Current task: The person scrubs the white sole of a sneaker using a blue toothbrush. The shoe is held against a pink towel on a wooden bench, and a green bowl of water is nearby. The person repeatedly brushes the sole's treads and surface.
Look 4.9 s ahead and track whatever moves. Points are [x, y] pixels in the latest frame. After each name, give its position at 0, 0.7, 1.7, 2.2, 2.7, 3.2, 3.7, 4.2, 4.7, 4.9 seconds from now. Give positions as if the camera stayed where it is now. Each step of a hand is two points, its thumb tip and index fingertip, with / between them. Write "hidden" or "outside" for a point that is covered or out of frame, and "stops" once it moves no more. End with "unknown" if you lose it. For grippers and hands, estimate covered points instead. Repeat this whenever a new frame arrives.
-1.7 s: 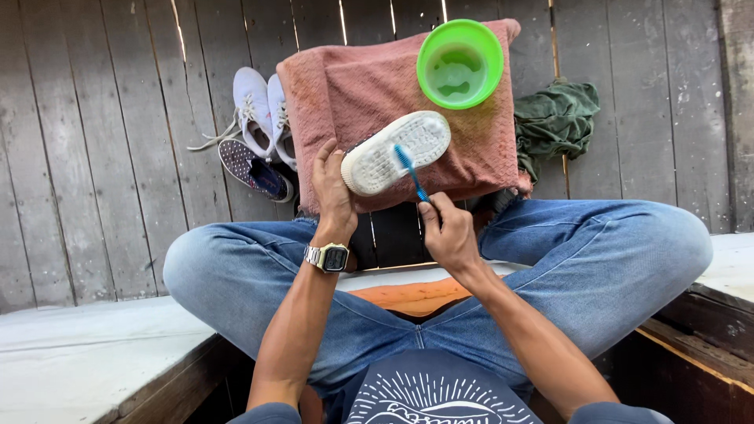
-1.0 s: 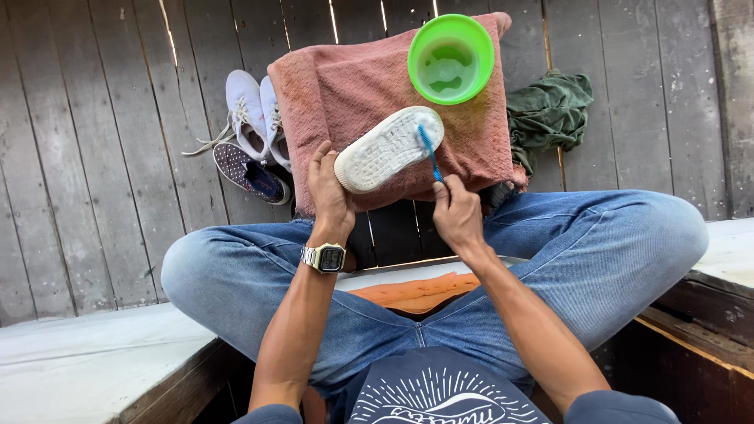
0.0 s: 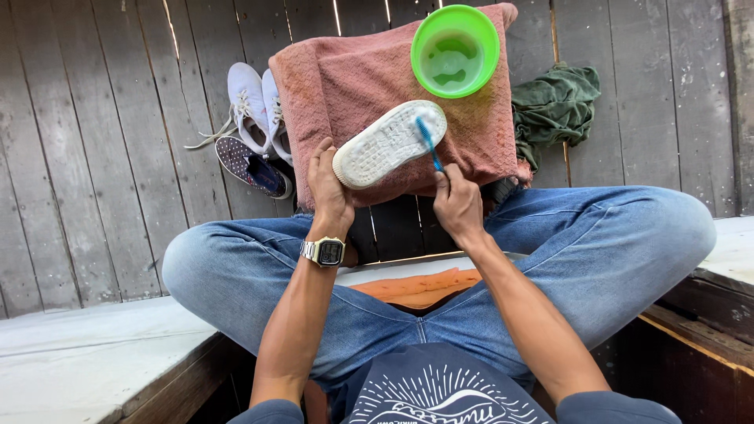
blue toothbrush: [431, 147] [414, 158] [465, 132] [448, 141] [420, 158] [451, 153] [425, 158] [446, 141] [412, 162] [429, 149]
right hand: [439, 173]/[440, 181] [427, 182]/[432, 190] [473, 162]/[465, 176] [454, 167]/[452, 173] [430, 181]/[428, 186] [458, 169]/[464, 170] [433, 181]/[434, 185] [451, 168]/[450, 175] [423, 188]/[424, 192] [434, 174]/[435, 181]

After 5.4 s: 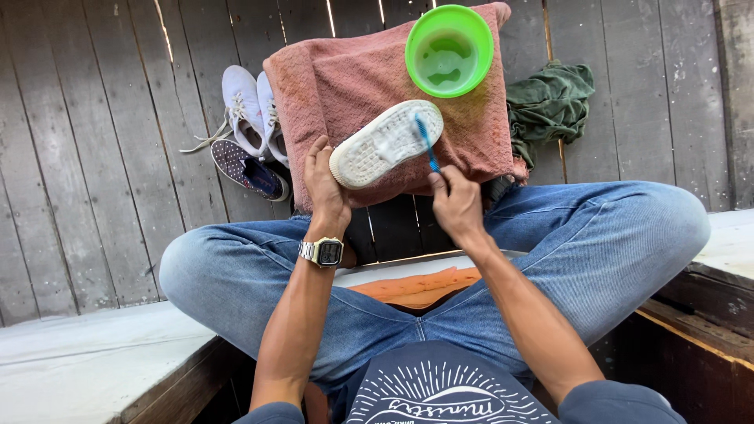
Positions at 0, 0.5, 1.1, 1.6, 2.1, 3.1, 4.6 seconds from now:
blue toothbrush: [429, 146] [440, 135] [427, 157] [456, 140] [415, 155] [427, 148] [387, 177]
right hand: [434, 174]/[434, 181] [442, 162]/[441, 171] [437, 182]/[436, 188] [459, 168]/[455, 178] [419, 183]/[414, 197] [433, 176]/[432, 180] [400, 202]/[401, 211]

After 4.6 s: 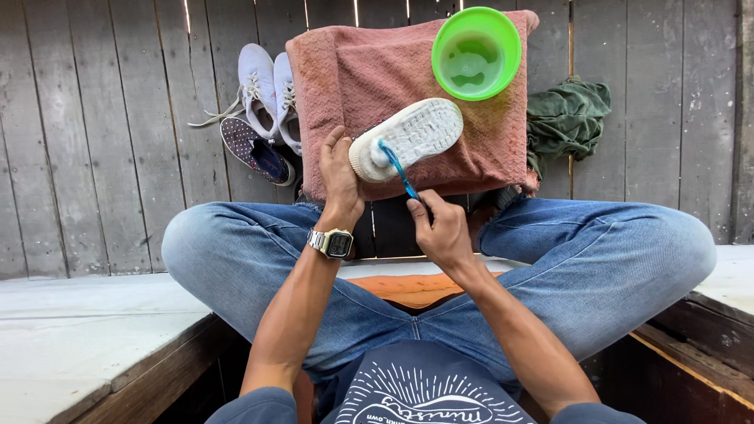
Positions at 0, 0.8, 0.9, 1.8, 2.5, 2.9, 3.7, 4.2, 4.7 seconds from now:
blue toothbrush: [402, 173] [410, 160] [404, 174] [424, 158] [423, 166] [409, 174] [413, 174] [421, 167] [422, 160]
right hand: [412, 200]/[411, 209] [417, 187]/[416, 193] [417, 196]/[416, 206] [433, 185]/[434, 190] [433, 193]/[433, 201] [419, 199]/[419, 205] [425, 201]/[429, 205] [431, 194]/[432, 198] [430, 189]/[429, 192]

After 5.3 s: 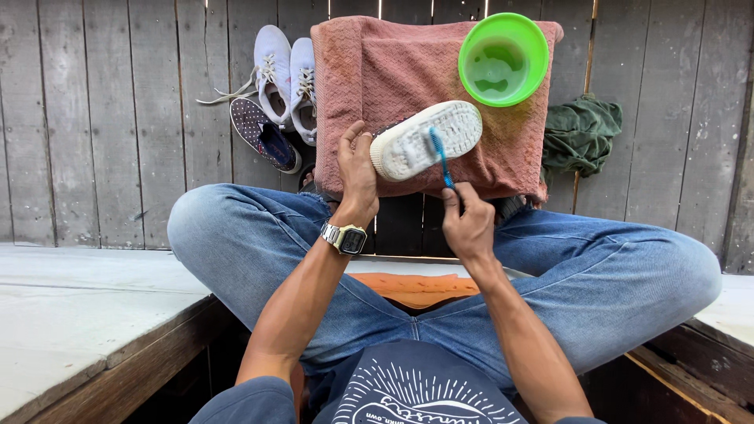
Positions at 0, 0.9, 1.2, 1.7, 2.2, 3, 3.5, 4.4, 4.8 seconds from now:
blue toothbrush: [443, 161] [424, 172] [432, 167] [418, 175] [429, 171] [420, 177] [442, 159] [429, 173] [436, 170]
right hand: [448, 189]/[447, 192] [431, 200]/[430, 206] [437, 196]/[434, 202] [428, 202]/[426, 210] [435, 198]/[432, 206] [428, 203]/[428, 210] [445, 189]/[443, 194] [438, 202]/[437, 206] [441, 198]/[441, 203]

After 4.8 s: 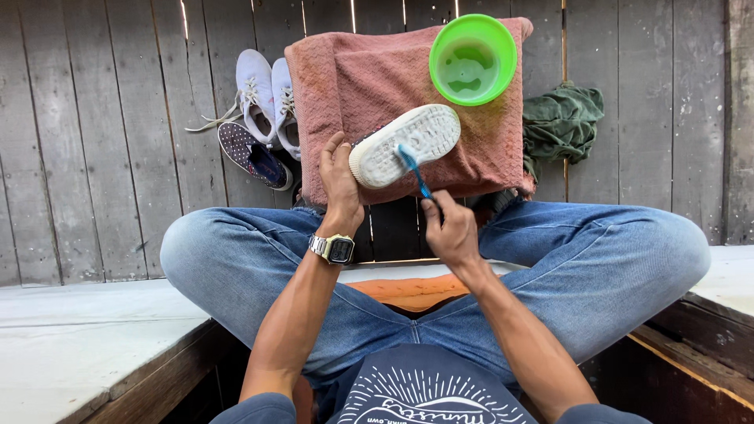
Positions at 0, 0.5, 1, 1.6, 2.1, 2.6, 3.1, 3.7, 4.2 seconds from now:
blue toothbrush: [417, 174] [443, 156] [430, 163] [454, 147] [444, 154] [433, 160] [446, 151] [432, 160] [436, 159]
right hand: [425, 201]/[426, 206] [446, 182]/[446, 190] [435, 190]/[436, 196] [453, 178]/[452, 185] [447, 180]/[445, 187] [439, 187]/[439, 191] [450, 179]/[447, 187] [438, 190]/[436, 200] [440, 187]/[431, 203]

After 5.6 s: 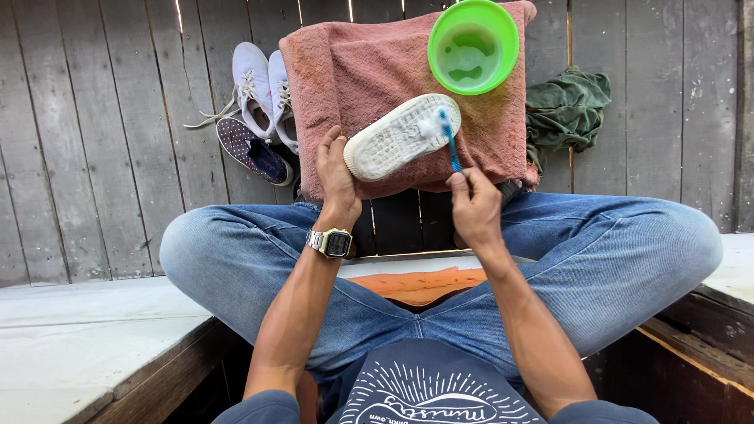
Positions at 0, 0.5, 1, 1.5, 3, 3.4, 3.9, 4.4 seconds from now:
blue toothbrush: [452, 145] [438, 149] [422, 156] [426, 152] [421, 158] [421, 159] [434, 151] [431, 154]
right hand: [455, 174]/[447, 182] [444, 179]/[439, 187] [431, 184]/[427, 195] [436, 178]/[433, 189] [436, 182]/[435, 194] [434, 183]/[432, 196] [444, 178]/[441, 192] [438, 183]/[436, 190]

